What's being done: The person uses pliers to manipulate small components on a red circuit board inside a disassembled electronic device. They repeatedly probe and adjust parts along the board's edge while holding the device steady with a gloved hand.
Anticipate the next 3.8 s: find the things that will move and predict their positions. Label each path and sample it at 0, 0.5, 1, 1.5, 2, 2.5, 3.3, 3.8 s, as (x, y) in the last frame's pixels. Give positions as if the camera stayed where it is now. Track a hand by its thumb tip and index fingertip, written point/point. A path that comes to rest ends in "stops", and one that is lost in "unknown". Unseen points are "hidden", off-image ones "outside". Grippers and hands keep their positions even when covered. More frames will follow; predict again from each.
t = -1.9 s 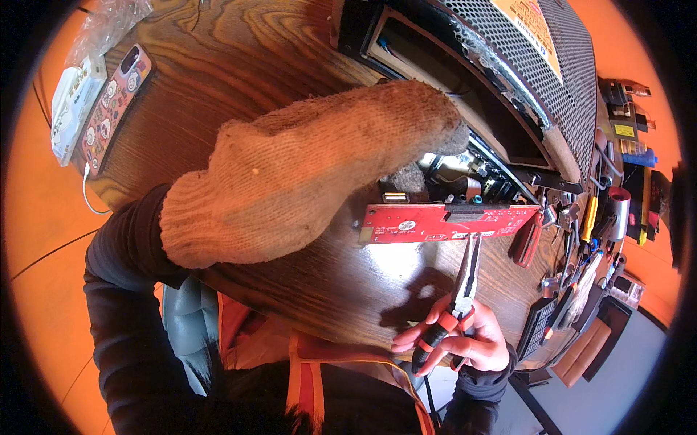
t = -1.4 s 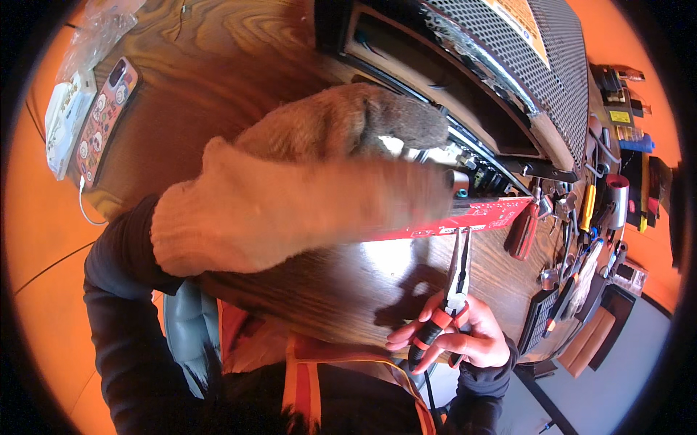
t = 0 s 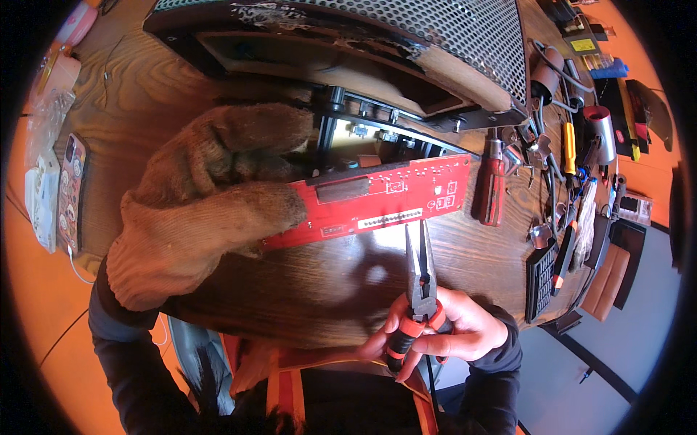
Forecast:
needle-nose pliers with red and black handles: (420, 298) (428, 291) (438, 276) (436, 275) (444, 281) (449, 287) (443, 281) (444, 278)
black control panel assembly with red circuit board: (365, 159) (364, 161) (356, 165) (370, 170) (347, 149) (340, 149) stops
left hand: (281, 212)/(275, 116) (286, 208)/(285, 125) (316, 253)/(317, 164) (314, 239)/(336, 153) (293, 230)/(329, 160) (290, 223)/(334, 168) (286, 224)/(334, 173) (286, 224)/(337, 174)
right hand: (409, 348)/(376, 309) (417, 341)/(387, 305) (417, 328)/(397, 278) (421, 324)/(398, 290) (435, 327)/(411, 295) (434, 327)/(418, 297) (429, 322)/(412, 284) (433, 314)/(414, 288)

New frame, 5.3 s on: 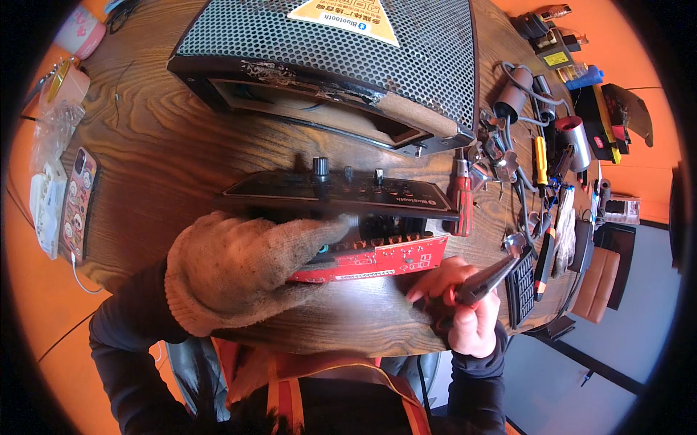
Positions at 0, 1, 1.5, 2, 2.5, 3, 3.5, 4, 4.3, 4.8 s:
needle-nose pliers with red and black handles: (477, 286) (493, 304) (457, 307) (423, 320) (430, 308) (428, 313) (429, 308) (440, 306) (438, 297) (447, 290)
black control panel assembly with red circuit board: (354, 226) (335, 202) (333, 201) (331, 208) (331, 206) (332, 202) (331, 203) (330, 202) (330, 200) (345, 220)
left hand: (305, 293)/(324, 230) (306, 255)/(335, 214) (301, 258)/(328, 217) (297, 257)/(322, 226) (300, 258)/(325, 223) (300, 262)/(312, 221) (306, 270)/(316, 224) (302, 268)/(313, 220) (298, 266)/(317, 218) (304, 293)/(335, 231)
right hand: (437, 317)/(436, 292) (429, 315)/(446, 287) (418, 330)/(408, 289) (409, 369)/(396, 333) (421, 356)/(409, 321) (421, 362)/(397, 327) (420, 356)/(403, 318) (446, 357)/(420, 335) (433, 352)/(418, 326) (445, 300)/(446, 280)

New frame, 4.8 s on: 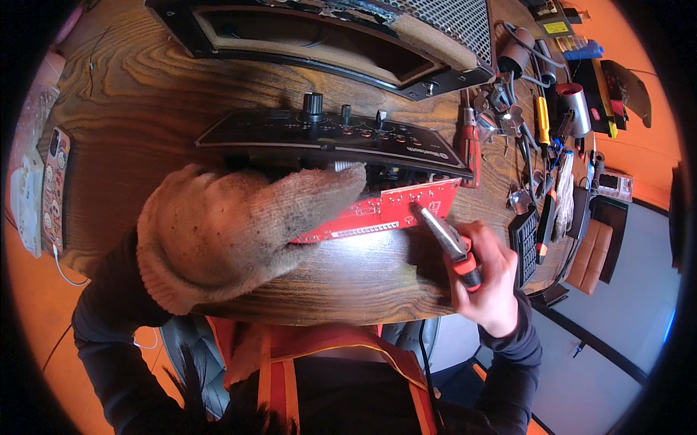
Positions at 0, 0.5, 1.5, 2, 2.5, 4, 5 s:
needle-nose pliers with red and black handles: (455, 249) (492, 276) (441, 282) (438, 281) (440, 273) (436, 284) (448, 280)
black control panel assembly with red circuit board: (346, 167) (347, 163) (337, 169) (334, 167) (330, 165) (332, 169) (322, 166)
left hand: (301, 256)/(335, 180) (295, 249)/(314, 175) (295, 237)/(318, 188) (285, 230)/(315, 193) (280, 226)/(314, 190) (285, 225)/(329, 203) (276, 225)/(319, 204)
right hand: (453, 260)/(454, 237) (452, 311)/(446, 291) (432, 336)/(405, 312) (433, 331)/(408, 313) (433, 329)/(419, 314) (432, 343)/(408, 314) (449, 344)/(426, 309)

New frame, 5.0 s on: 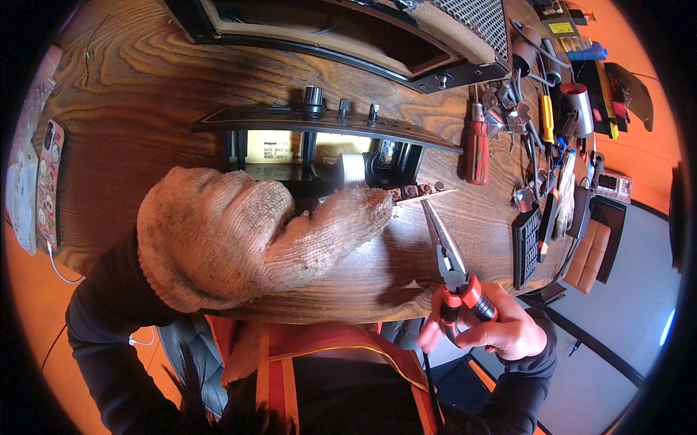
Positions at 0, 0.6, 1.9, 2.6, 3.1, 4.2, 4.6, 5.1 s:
needle-nose pliers with red and black handles: (454, 277) (461, 262) (451, 280) (462, 250) (453, 269) (482, 260) (482, 251) (509, 259)
black control panel assembly with red circuit board: (329, 159) (342, 154) (338, 158) (341, 157) (331, 155) (314, 156) (312, 151) (348, 147)
left hand: (279, 220)/(325, 198) (311, 240)/(349, 169) (292, 240)/(323, 182) (297, 242)/(329, 185) (279, 218)/(319, 182) (266, 216)/(313, 185) (252, 233)/(303, 186) (302, 261)/(333, 174)
right hand: (455, 342)/(432, 307) (448, 275)/(449, 260) (442, 347)/(420, 308) (456, 274)/(454, 241) (447, 325)/(435, 295) (498, 344)/(474, 300) (477, 314)/(484, 286) (483, 304)/(478, 281)

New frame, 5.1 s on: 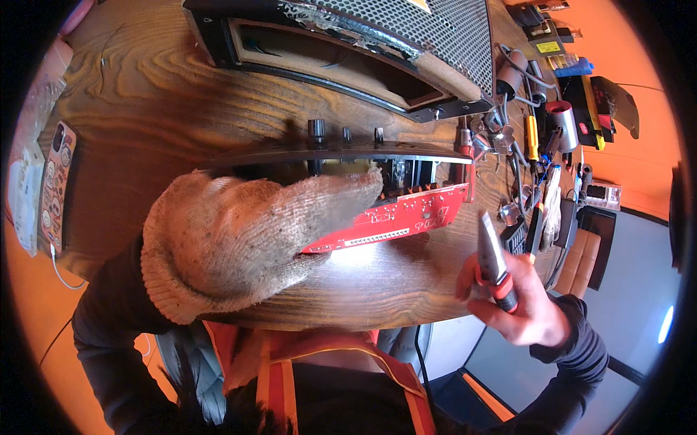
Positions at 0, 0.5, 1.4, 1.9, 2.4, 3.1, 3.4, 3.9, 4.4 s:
needle-nose pliers with red and black handles: (494, 268) (459, 300) (477, 286) (474, 284) (472, 310) (463, 303) (473, 291) (470, 285) (506, 296)
black control panel assembly with red circuit board: (354, 172) (338, 181) (343, 192) (352, 208) (348, 203) (336, 197) (342, 196) (353, 212) (352, 215)
left hand: (312, 270)/(341, 195) (292, 248)/(332, 200) (319, 274)/(362, 211) (305, 298)/(332, 230) (322, 278)/(360, 219) (294, 252)/(333, 227) (294, 263)/(343, 219) (307, 298)/(340, 227) (322, 290)/(362, 234)
right hand: (473, 308)/(467, 288) (459, 359)/(439, 331) (474, 330)/(471, 314) (489, 297)/(484, 272) (470, 353)/(451, 322) (473, 362)/(459, 341) (466, 335)/(461, 317) (471, 300)/(469, 280) (485, 351)/(471, 322)

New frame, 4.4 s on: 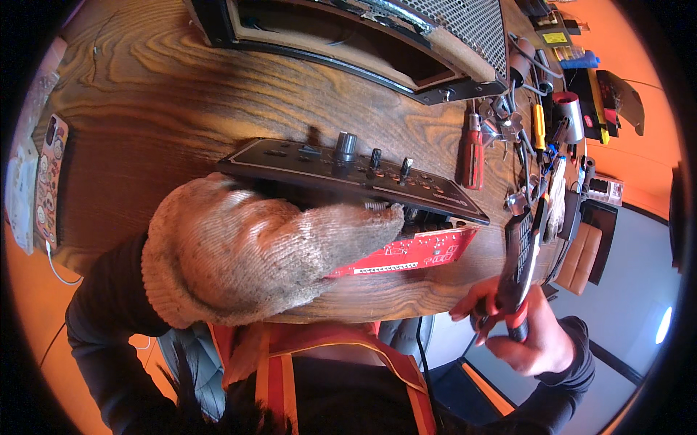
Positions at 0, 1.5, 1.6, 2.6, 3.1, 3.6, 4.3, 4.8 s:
needle-nose pliers with red and black handles: (514, 288) (470, 308) (471, 311) (467, 294) (475, 272) (483, 301) (466, 296) (473, 319)
black control panel assembly with red circuit board: (357, 200) (344, 193) (344, 195) (345, 190) (363, 191) (349, 188) (338, 188) (349, 190)
left hand: (324, 281)/(368, 221) (306, 242)/(350, 222) (300, 243)/(341, 229) (294, 253)/(339, 218) (308, 279)/(354, 203) (302, 265)/(354, 209) (294, 244)/(343, 212) (300, 241)/(350, 226)
right hand: (491, 344)/(479, 315) (474, 360)/(464, 350) (478, 365)/(462, 362) (463, 343)/(457, 327) (476, 293)/(475, 267) (480, 357)/(456, 330) (472, 349)/(457, 333) (490, 380)/(459, 379)

